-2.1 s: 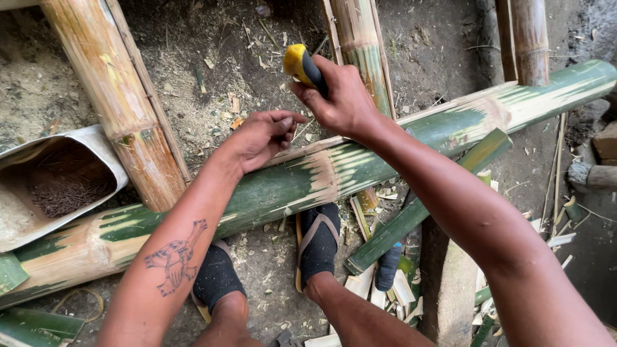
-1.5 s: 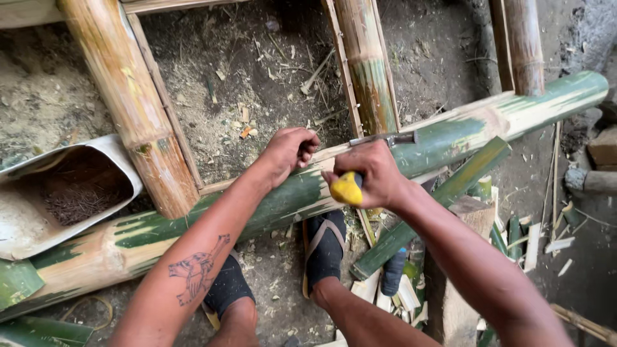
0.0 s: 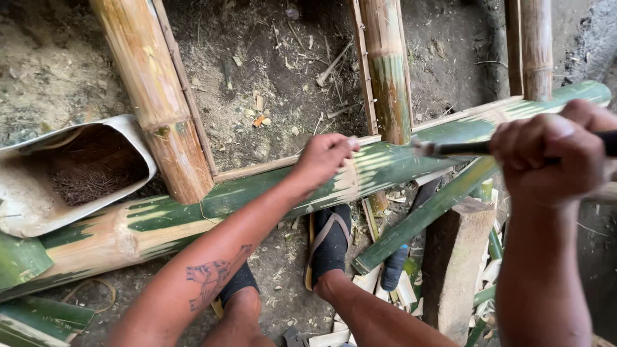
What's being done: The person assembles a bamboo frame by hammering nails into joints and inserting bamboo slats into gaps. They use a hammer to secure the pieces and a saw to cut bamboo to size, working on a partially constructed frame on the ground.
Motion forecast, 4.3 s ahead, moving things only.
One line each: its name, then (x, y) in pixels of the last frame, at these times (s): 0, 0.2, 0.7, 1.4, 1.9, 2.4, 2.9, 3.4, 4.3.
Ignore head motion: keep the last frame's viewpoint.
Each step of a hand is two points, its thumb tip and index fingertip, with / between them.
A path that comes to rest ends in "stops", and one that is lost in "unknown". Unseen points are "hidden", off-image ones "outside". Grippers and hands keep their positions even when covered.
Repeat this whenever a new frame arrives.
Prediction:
claw hammer with yellow and black handle: (501, 147) (439, 156) (221, 156) (209, 186) (312, 219) (197, 123) (214, 124) (205, 136) (250, 207)
left hand: (351, 146)/(354, 154) (353, 150)/(355, 168) (125, 150)/(129, 148) (166, 163)/(178, 170) (252, 177)/(263, 180) (90, 152)/(78, 148) (127, 152)/(123, 144) (136, 147)/(133, 139) (189, 164)/(194, 157)
right hand: (561, 137)/(567, 161) (490, 130)/(498, 156) (176, 153)/(198, 161) (188, 194)/(222, 201) (321, 201)/(340, 214) (134, 76)/(168, 92) (162, 61)/(183, 59) (166, 83)/(196, 98) (270, 184)/(287, 196)

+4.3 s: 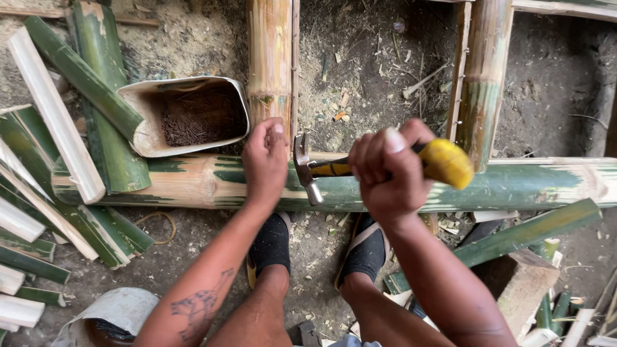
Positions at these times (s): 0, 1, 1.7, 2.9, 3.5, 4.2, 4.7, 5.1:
claw hammer with yellow and black handle: (362, 166) (336, 64) (373, 124) (330, 40) (356, 111) (330, 25) (331, 9) (336, 4)
left hand: (282, 131)/(286, 128) (269, 109)/(270, 110) (302, 110)/(306, 118) (288, 103)/(289, 111) (268, 103)/(280, 113) (210, 89)/(220, 97) (223, 107)/(222, 108) (284, 86)/(284, 76)
right hand: (389, 148)/(396, 164) outside/(361, 19) (406, 79)/(419, 108) outside (389, 66)/(393, 90) outside outside outside

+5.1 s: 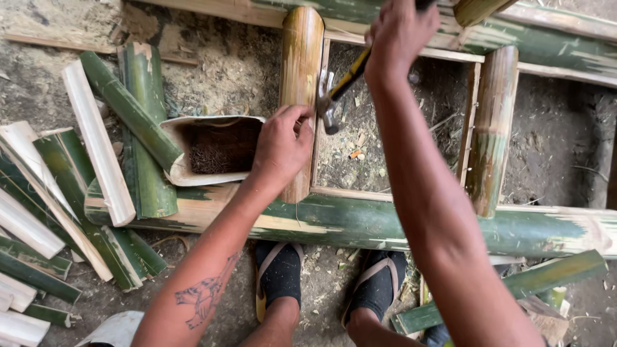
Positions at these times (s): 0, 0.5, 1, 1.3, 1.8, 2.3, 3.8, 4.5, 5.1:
claw hammer with yellow and black handle: (362, 63) (391, 133) (350, 56) (359, 54) (372, 63) (404, 195) (431, 51) (540, 37) (540, 154)
left hand: (310, 127)/(311, 119) (311, 114)/(319, 110) (251, 145)/(246, 165) (252, 156)/(241, 170) (247, 156)/(243, 156) (328, 148)/(335, 148) (374, 66)/(375, 55) (396, 68)/(396, 44) (377, 150)/(379, 157)
right hand: outside/(399, 12) (421, 93)/(427, 114) outside outside outside (437, 185)/(440, 196) (385, 55)/(394, 59) (531, 21)/(537, 26) (553, 151)/(566, 170)

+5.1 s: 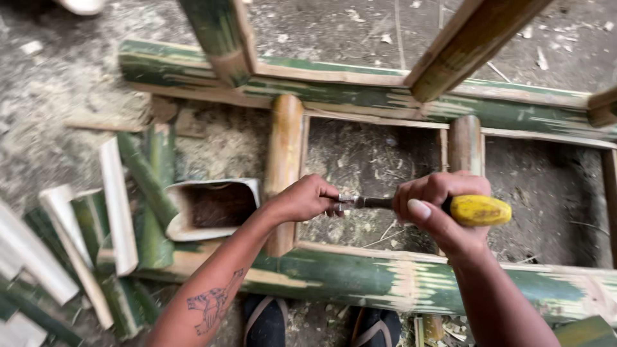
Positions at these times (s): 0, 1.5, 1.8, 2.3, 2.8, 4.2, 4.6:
claw hammer with yellow and black handle: (410, 204) (481, 238) (453, 218) (431, 223) (449, 215) (459, 224) (481, 231)
left hand: (338, 206)/(340, 212) (402, 237)/(395, 243) (399, 236)/(395, 247) (403, 233)/(396, 243) (403, 233)/(399, 243) (408, 228)/(404, 237) (409, 225)/(408, 233)
right hand: (412, 202)/(436, 216) (484, 178)/(489, 196) (441, 166)/(443, 178) (408, 174)/(414, 186) (423, 167)/(426, 176) (446, 163)/(451, 179) (506, 187)/(511, 200)

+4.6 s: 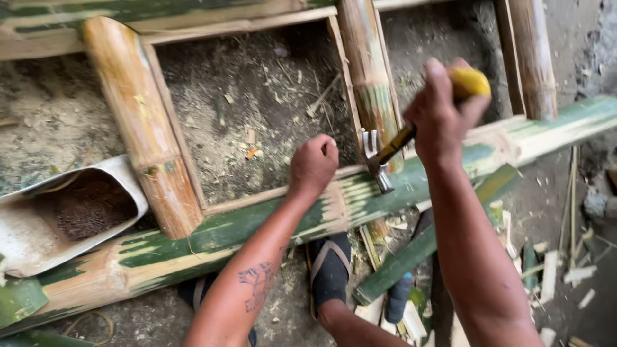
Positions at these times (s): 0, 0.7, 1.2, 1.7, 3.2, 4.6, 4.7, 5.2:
claw hammer with yellow and black handle: (410, 130) (389, 108) (372, 118) (376, 114) (381, 118) (457, 187) (449, 185) (383, 115)
left hand: (331, 142)/(333, 151) (335, 141)/(336, 150) (340, 144)/(343, 154) (327, 113)/(341, 122) (339, 90)/(355, 93) (354, 163)/(366, 161) (358, 155)/(367, 160) (330, 138)/(337, 139)
right hand: (432, 63)/(439, 80) (379, 35)/(386, 61) (339, 58)/(355, 77) (362, 45)/(369, 66) (365, 54)/(372, 70) (519, 171)/(507, 189) (507, 165)/(491, 195) (376, 46)/(383, 68)

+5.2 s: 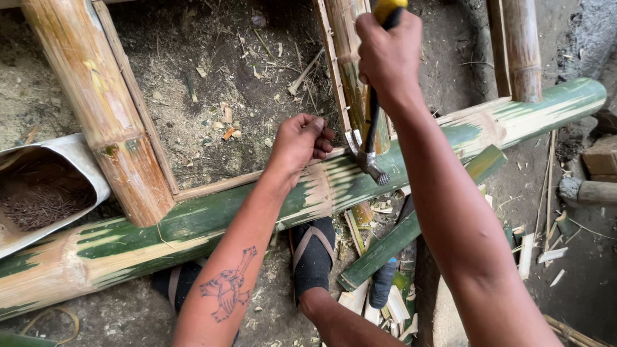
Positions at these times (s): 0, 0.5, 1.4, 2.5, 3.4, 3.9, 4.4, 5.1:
claw hammer with yellow and black handle: (375, 96) (351, 85) (472, 193) (370, 79) (418, 135) (367, 71) (358, 69) (384, 77)
left hand: (319, 123)/(327, 123) (325, 122)/(333, 123) (367, 138)/(367, 149) (318, 123)/(327, 119) (340, 99)/(340, 108) (306, 109)/(317, 120) (316, 120)/(317, 129) (319, 121)/(322, 129)
right hand: (367, 19)/(375, 43) (338, 11)/(347, 31) (544, 198)/(530, 218) outside/(398, 3) (455, 105)/(461, 129) outside outside/(343, 1) outside/(409, 25)

